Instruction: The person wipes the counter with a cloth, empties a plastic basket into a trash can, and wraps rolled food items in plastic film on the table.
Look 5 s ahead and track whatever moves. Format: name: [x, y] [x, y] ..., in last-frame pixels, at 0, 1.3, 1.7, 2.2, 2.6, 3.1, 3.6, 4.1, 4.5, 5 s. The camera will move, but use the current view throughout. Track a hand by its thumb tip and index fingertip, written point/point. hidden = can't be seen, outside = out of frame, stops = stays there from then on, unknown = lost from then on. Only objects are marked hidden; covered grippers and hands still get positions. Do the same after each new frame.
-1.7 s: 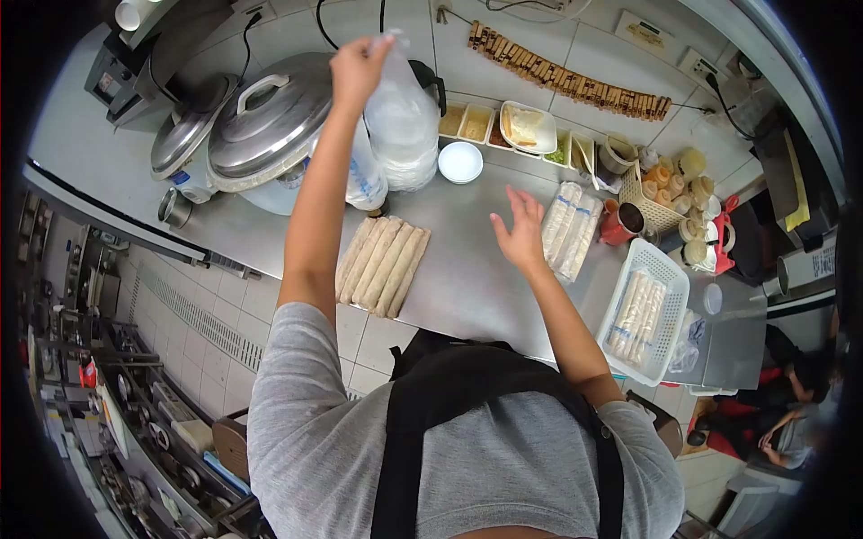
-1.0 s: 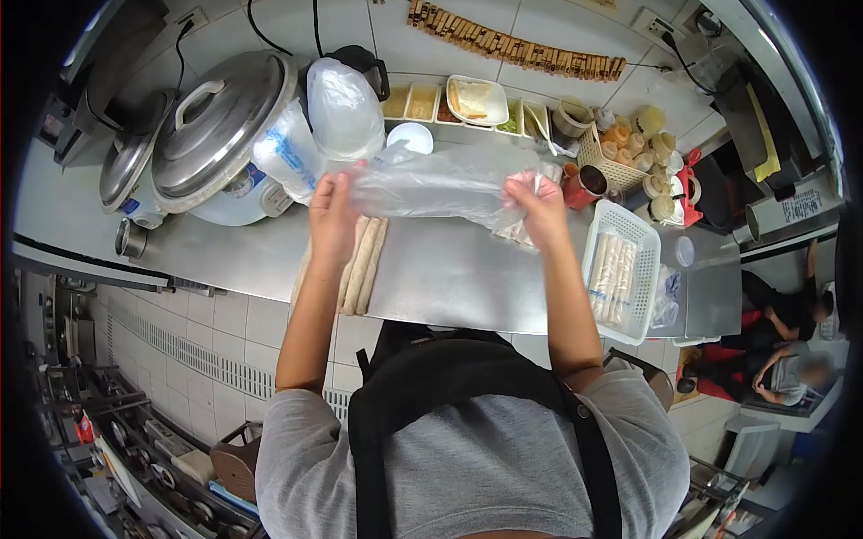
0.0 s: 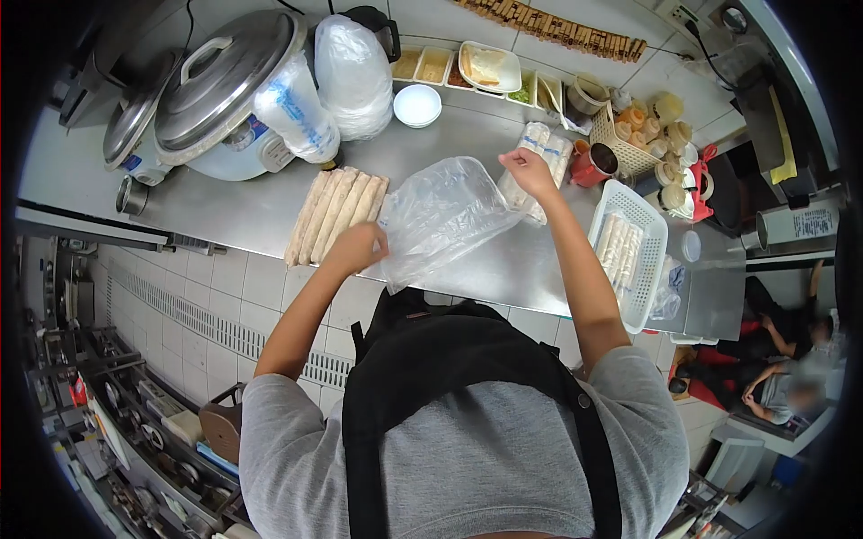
clear plastic bag: [442, 216] [433, 161] [422, 161] [400, 199] [393, 176] [440, 204] [437, 215] [435, 207] [438, 211] [437, 217]
left hand: [384, 262]/[387, 251] [338, 198]/[340, 193] [307, 158]/[320, 150] [352, 211]/[345, 194] [380, 195]/[371, 157] [454, 288]/[470, 256] [447, 278]/[457, 260] [441, 246]/[441, 226] [419, 183]/[420, 167] [401, 296]/[395, 286]
right hand: [500, 159]/[506, 159] [509, 90]/[509, 99] [524, 108]/[502, 121] [543, 135]/[539, 138] [527, 127]/[505, 145] [515, 137]/[521, 130] [425, 175]/[424, 164] [470, 101]/[468, 102] [477, 117]/[486, 110] [474, 285]/[483, 280]

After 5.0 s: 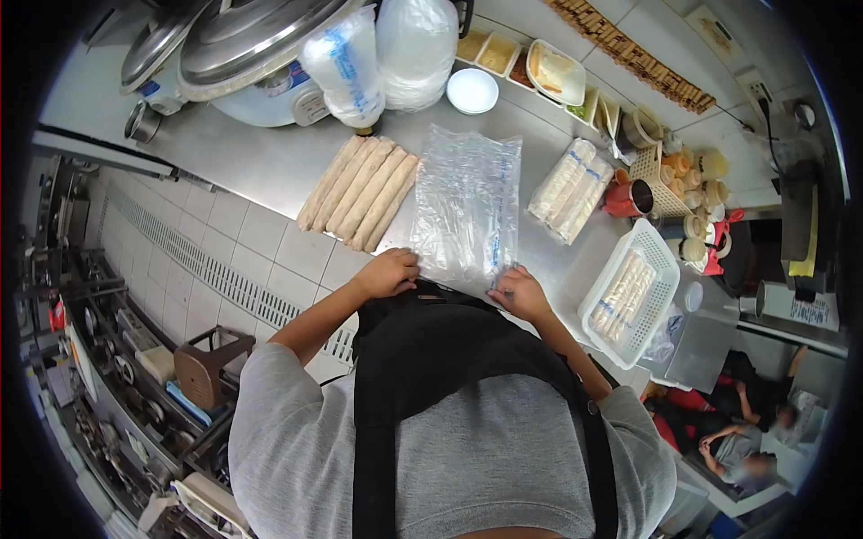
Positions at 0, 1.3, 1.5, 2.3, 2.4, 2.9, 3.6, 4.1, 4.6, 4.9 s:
clear plastic bag: [467, 212] [464, 213] [464, 213] [464, 213] [464, 213] [464, 213] [467, 208] [468, 195] stops
rolled flatbread: [384, 202] [373, 215] [374, 214] [387, 219] [410, 229] [453, 267] [453, 263] [452, 247] [452, 244] [458, 234]
left hand: [416, 288]/[412, 277] [367, 247]/[348, 239] [367, 249]/[351, 240] [365, 254]/[356, 245] [380, 259]/[373, 248] [418, 276]/[417, 265] [424, 285]/[429, 274] [421, 244]/[423, 240] [429, 259]/[429, 243] [426, 241]/[423, 229]
right hand: [492, 293]/[501, 289] [406, 186]/[393, 181] [402, 182]/[394, 181] [431, 198]/[422, 194] [461, 215]/[456, 210] [493, 281]/[489, 269] [484, 284]/[484, 278] [485, 276]/[484, 270] [490, 261]/[488, 245] [494, 243]/[493, 231]

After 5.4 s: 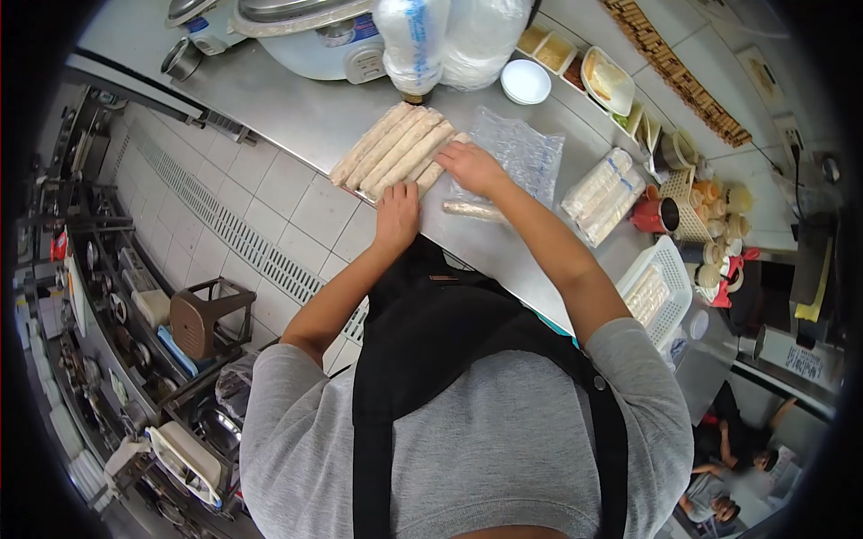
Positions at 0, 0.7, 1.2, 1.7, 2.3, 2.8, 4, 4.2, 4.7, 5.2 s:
clear plastic bag: [507, 164] [507, 164] [507, 164] [511, 170] [514, 169] [517, 161] [514, 156] [514, 156] [514, 156] [521, 154]
rolled flatbread: [479, 212] [479, 212] [479, 212] [488, 215] [500, 211] [507, 184] stops
rolled flatbread: [433, 172] [418, 181] [498, 199] [498, 201] [507, 200] [503, 173] stops
rolled flatbread: [422, 168] [422, 168] [422, 168] [422, 168] [422, 168] [422, 168] [430, 160] [484, 152] [504, 164] [513, 165]
left hand: [420, 208]/[414, 190] [405, 212]/[396, 193] [466, 203]/[470, 189] [460, 203]/[466, 191] [478, 215]/[482, 193] [495, 165]/[497, 153] [407, 185]/[407, 159] [454, 159]/[463, 139] [475, 160]/[486, 144] [491, 155]/[500, 127]
right hand: [450, 167]/[439, 160] [440, 166]/[430, 164] [525, 210]/[522, 195] [524, 212]/[523, 201] [526, 225]/[527, 203] [535, 165]/[533, 150] [463, 150]/[453, 140] [516, 162]/[510, 146] [534, 178]/[531, 164] [553, 165]/[544, 145]

